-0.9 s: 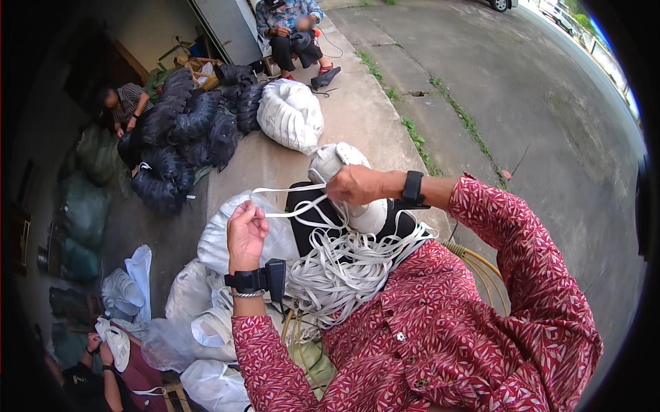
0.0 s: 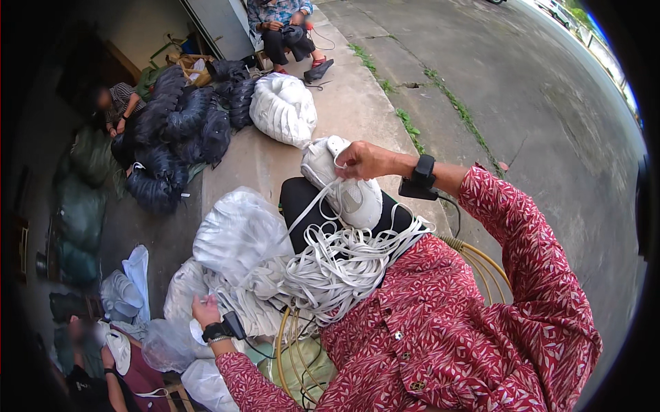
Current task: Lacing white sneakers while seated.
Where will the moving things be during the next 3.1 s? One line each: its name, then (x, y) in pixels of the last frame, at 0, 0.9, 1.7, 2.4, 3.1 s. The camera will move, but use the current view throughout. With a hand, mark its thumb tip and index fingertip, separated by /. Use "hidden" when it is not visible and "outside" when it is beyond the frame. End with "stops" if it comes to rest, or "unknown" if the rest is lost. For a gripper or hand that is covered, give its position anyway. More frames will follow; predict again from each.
flat white shoelace: (311, 204) (348, 171) (335, 177) (339, 174) (343, 176)
left hand: (192, 293)/(199, 293) (326, 188)/(322, 195) (333, 184)/(326, 185) (330, 186)/(324, 184) (342, 184)/(341, 181)
right hand: (340, 173)/(346, 176) (381, 125)/(386, 122) (351, 181)/(349, 175) (358, 172)/(352, 163) (351, 176)/(348, 170)

